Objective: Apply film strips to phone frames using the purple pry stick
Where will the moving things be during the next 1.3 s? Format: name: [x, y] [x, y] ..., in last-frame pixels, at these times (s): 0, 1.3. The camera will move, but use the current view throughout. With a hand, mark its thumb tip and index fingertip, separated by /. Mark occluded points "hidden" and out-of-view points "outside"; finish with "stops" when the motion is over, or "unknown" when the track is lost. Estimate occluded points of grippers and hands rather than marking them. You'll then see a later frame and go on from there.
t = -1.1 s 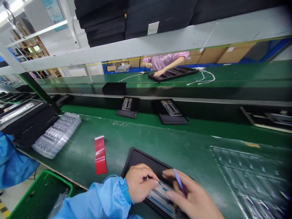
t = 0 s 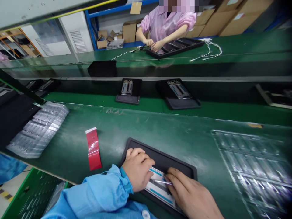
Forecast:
purple pry stick: [163, 182] [191, 188]
silver phone frame: [160, 186] [165, 190]
right hand: [171, 180]/[166, 175] [187, 189]/[179, 177]

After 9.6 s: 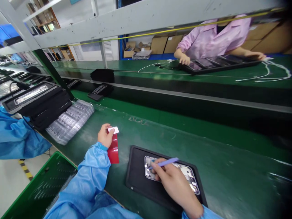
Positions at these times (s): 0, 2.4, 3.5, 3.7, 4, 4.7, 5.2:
purple pry stick: [166, 162] outside [233, 203] [224, 206] [220, 217] [187, 192] [185, 188]
silver phone frame: [172, 175] outside outside outside [203, 217] [186, 196] [184, 191]
black work tray: [163, 181] [185, 208] [186, 218] outside [185, 214] [176, 199] [176, 199]
left hand: [113, 129]/[110, 125] [194, 199]/[198, 197] [206, 191]/[208, 192] [203, 190]/[207, 191] [201, 188]/[206, 190] [175, 174]/[183, 171] [175, 176]/[184, 173]
right hand: [152, 160]/[153, 167] outside/[247, 210] [221, 202]/[209, 196] [216, 201]/[203, 189] [215, 204]/[203, 189] [199, 194]/[191, 188] [194, 191]/[189, 186]

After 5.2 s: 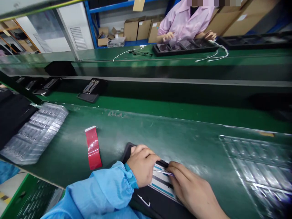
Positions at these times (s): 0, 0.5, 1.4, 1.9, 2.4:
purple pry stick: [164, 172] [164, 167] [172, 162] [168, 160] [235, 198]
right hand: [171, 173]/[167, 169] [169, 170]/[166, 167] [169, 164]/[168, 166] [171, 166]/[170, 167] [202, 182]/[191, 175]

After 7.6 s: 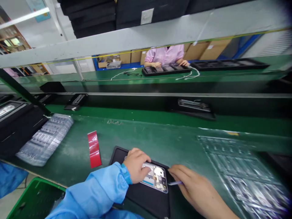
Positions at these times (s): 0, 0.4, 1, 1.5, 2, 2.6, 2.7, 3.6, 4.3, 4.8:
purple pry stick: [176, 183] [162, 179] [148, 175] [149, 177] [148, 171] [150, 176] [148, 176] [147, 178] [153, 161] [162, 167]
silver phone frame: [148, 176] [147, 175] [144, 174] [143, 173] [143, 173] [142, 173] [142, 173] [143, 174] stops
left hand: [149, 169]/[150, 162] [150, 176]/[149, 162] [144, 174]/[142, 161] [144, 175]/[142, 160] [145, 177]/[141, 160] [143, 176]/[141, 161] [143, 176]/[141, 160] [144, 177]/[141, 160] stops
right hand: [177, 176]/[167, 171] [162, 169]/[157, 166] [150, 165]/[146, 165] [150, 167]/[145, 165] [148, 165]/[146, 163] [152, 172]/[147, 164] [152, 171]/[146, 165] [154, 172]/[145, 165] [152, 160]/[148, 158] [148, 164]/[148, 164]

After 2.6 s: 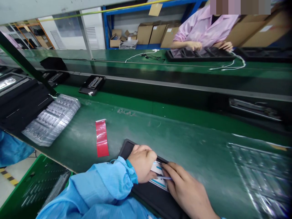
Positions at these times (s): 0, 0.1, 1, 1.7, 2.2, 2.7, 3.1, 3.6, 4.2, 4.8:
purple pry stick: [164, 178] [162, 177] [160, 178] [173, 164] [186, 175] [186, 173] [181, 174] [189, 176] stops
right hand: [168, 173]/[162, 164] [168, 173]/[161, 164] [169, 174]/[159, 164] [173, 164]/[167, 160] [167, 168]/[166, 166] [166, 166]/[166, 165] [163, 165]/[164, 166] [169, 168]/[169, 168] stops

